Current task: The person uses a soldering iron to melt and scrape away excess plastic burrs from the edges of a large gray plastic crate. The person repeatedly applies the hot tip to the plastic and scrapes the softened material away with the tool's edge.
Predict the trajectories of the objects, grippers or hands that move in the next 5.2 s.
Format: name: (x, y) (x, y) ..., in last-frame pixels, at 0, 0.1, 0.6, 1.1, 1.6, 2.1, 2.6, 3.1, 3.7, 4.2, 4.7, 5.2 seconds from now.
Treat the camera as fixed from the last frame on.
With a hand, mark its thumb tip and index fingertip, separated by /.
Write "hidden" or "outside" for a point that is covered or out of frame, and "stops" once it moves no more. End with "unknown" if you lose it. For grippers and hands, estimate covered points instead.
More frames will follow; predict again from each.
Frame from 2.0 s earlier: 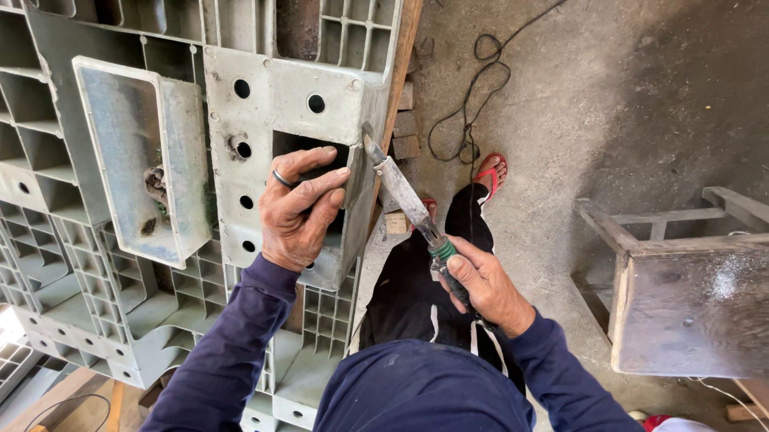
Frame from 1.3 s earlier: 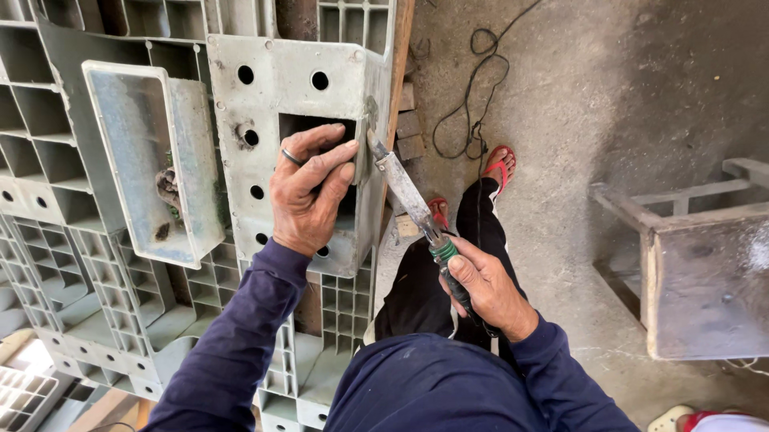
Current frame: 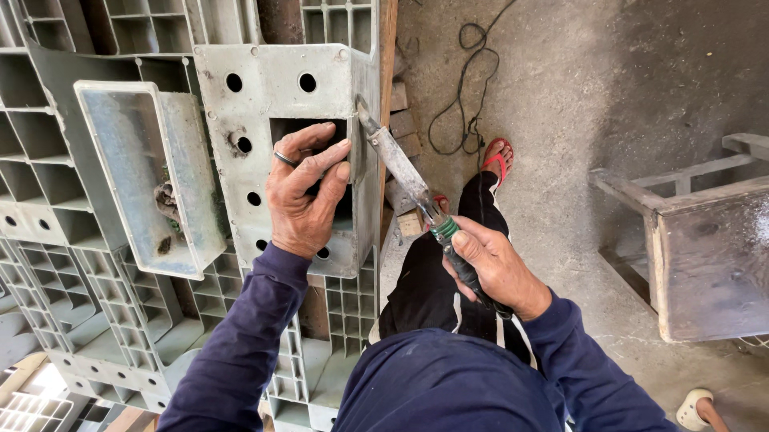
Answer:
soldering iron with green and black handle: (433, 214) (432, 210) (431, 211) (431, 228) (431, 227) (428, 250) (427, 263) (425, 259) (429, 231) (434, 217) (427, 231) (429, 258)
right hand: (458, 236)/(430, 225) (458, 232)/(432, 221) (458, 228)/(430, 221) (458, 246)/(430, 234) (458, 250)/(431, 238) (453, 275)/(429, 257) (452, 288)/(429, 270) (448, 285)/(425, 265) (454, 253)/(430, 235) (458, 238)/(434, 232) (454, 248)/(422, 243) (451, 286)/(425, 269)

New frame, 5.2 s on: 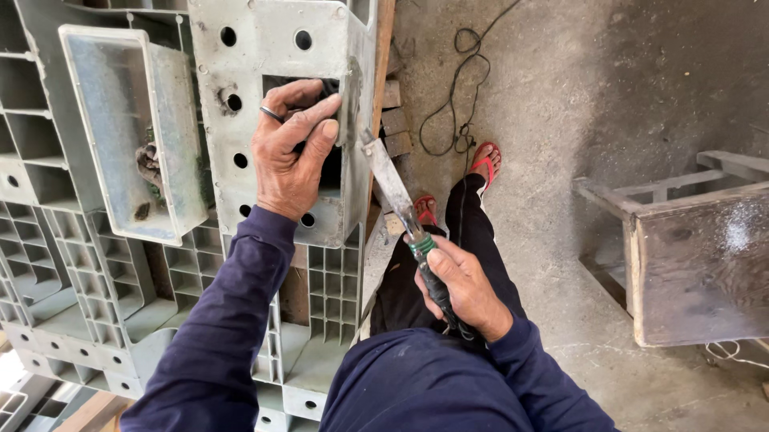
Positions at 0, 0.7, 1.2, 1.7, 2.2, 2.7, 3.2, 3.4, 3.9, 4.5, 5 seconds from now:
soldering iron with green and black handle: (412, 228) (408, 208) (415, 197) (414, 197) (405, 239) (412, 254) (424, 247) (425, 237) (417, 255) (405, 251) (407, 219)
left hand: (337, 126)/(336, 100) (338, 126)/(333, 97) (338, 129)/(335, 100) (339, 126)/(336, 97) (339, 130)/(335, 99) (336, 131)/(332, 102) (311, 142)/(329, 112) (314, 144)/(329, 110) (325, 131)/(324, 110) (337, 133)/(333, 109) (337, 131)/(334, 111)
right hand: (433, 254)/(408, 241) (430, 232)/(406, 219) (440, 214)/(411, 221) (441, 214)/(411, 216) (429, 259)/(403, 245) (432, 279)/(413, 259) (441, 281)/(442, 233) (442, 271)/(445, 243) (437, 287)/(418, 268) (427, 272)/(402, 265) (430, 238)/(405, 245)

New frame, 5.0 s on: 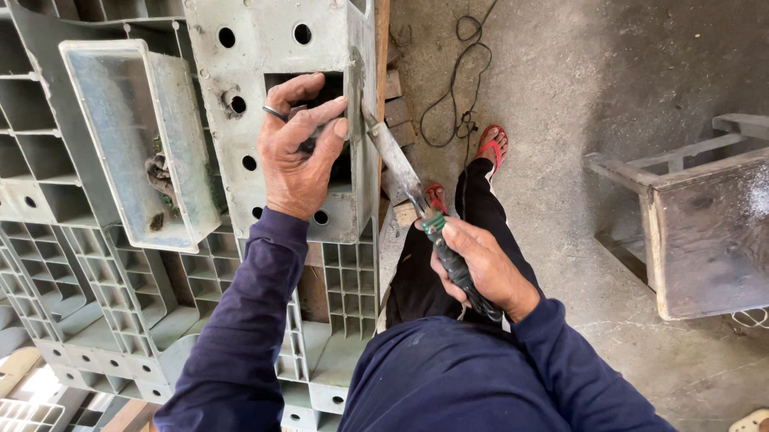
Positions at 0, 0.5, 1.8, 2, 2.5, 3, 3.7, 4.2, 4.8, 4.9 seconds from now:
soldering iron with green and black handle: (423, 208) (569, 98) hidden outside outside outside outside outside outside outside
crumpled gray rag: (159, 173) (159, 173) (159, 173) (159, 173) (159, 173) (159, 173) (135, 166) (111, 159) (361, 86) (355, 81)
left hand: (347, 123)/(343, 103) (308, 98)/(293, 78) unknown
right hand: (449, 224)/(423, 234) (570, 168)/(553, 122) outside outside outside outside outside outside outside outside

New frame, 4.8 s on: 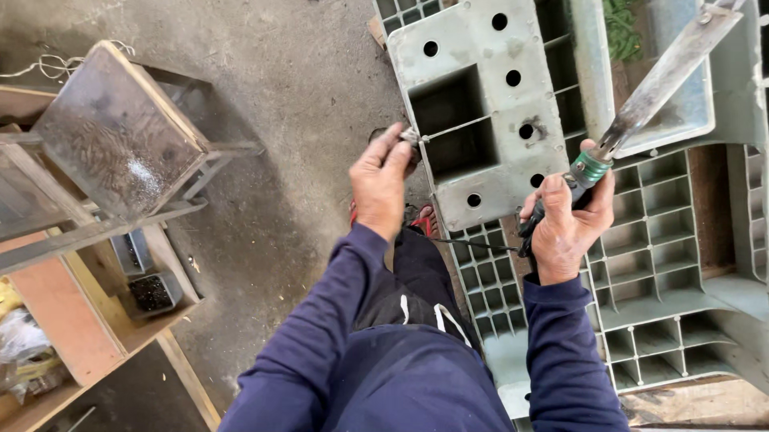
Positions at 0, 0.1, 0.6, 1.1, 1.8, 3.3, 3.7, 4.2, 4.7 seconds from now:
soldering iron with green and black handle: (613, 140) (609, 142) (607, 135) (605, 135) (623, 153) (510, 221) (513, 225) (514, 226) (518, 221)
crumpled gray rag: (407, 139) (412, 141) (409, 141) (433, 197) (517, 73) (534, 40) stops
left hand: (403, 145)/(399, 125) (409, 152)/(405, 133) (408, 147)/(405, 127) (429, 203)/(426, 186) (537, 81)/(554, 56) (421, 170)/(420, 153) (421, 164)/(399, 138) (429, 153)/(408, 117) (427, 158)/(408, 121)
right hand: (551, 175)/(587, 143) (554, 174)/(583, 145) (550, 170)/(583, 141) (550, 169)/(581, 139) (572, 187)/(592, 151) (554, 231)/(538, 261) (558, 236)/(532, 262) (554, 242)/(524, 252) (565, 229)/(532, 246)

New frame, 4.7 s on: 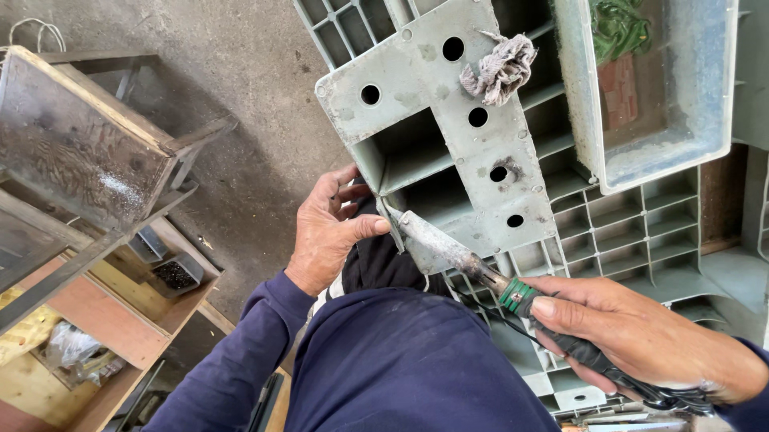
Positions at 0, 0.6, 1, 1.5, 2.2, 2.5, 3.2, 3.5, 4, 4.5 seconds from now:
soldering iron with green and black handle: (493, 280) (492, 276) (490, 284) (485, 301) (498, 271) (503, 267) (502, 276) (480, 272) (486, 273) (493, 276)
left hand: (388, 225)/(365, 166) (388, 224)/(362, 166) (387, 221)/(372, 180) (383, 224)/(382, 214) (382, 222)/(382, 214) (382, 222)/(382, 214) (382, 222)/(380, 223) (387, 226)/(381, 234) stops
right hand: (539, 303)/(510, 300) (547, 284)/(543, 324) (543, 309)/(521, 313) (522, 334)/(498, 305) (545, 292)/(506, 278) (546, 280)/(527, 296) (526, 332)/(524, 266) (506, 322)/(501, 258) (509, 321)/(506, 260) (523, 313)/(501, 269)

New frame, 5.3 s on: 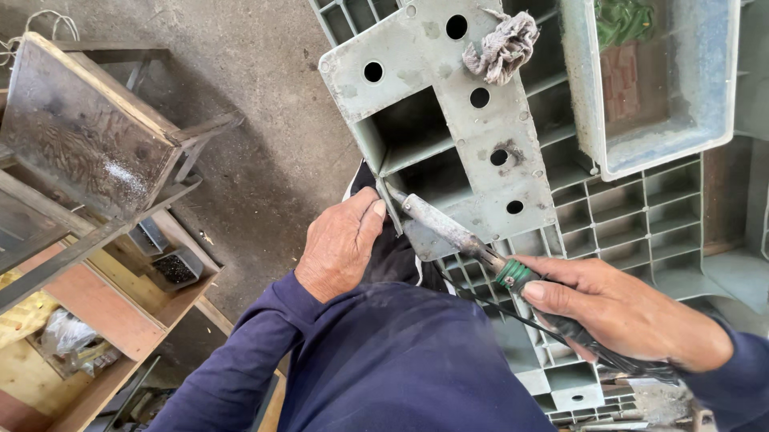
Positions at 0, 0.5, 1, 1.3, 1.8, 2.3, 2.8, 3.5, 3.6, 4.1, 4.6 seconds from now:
soldering iron with green and black handle: (491, 262) (492, 291) (491, 279) (492, 277) (495, 279) (497, 283) (495, 278) (493, 261) (494, 264) (496, 260) (512, 270)
right hand: (527, 286)/(504, 266) (537, 311)/(513, 316) (537, 303)/(507, 296) (534, 299)/(502, 287) (534, 299)/(517, 308) (537, 307)/(521, 313) (533, 301)/(513, 306) (536, 274)/(535, 305) (534, 284)/(519, 292) (549, 267)/(541, 305) (559, 289)/(536, 285)

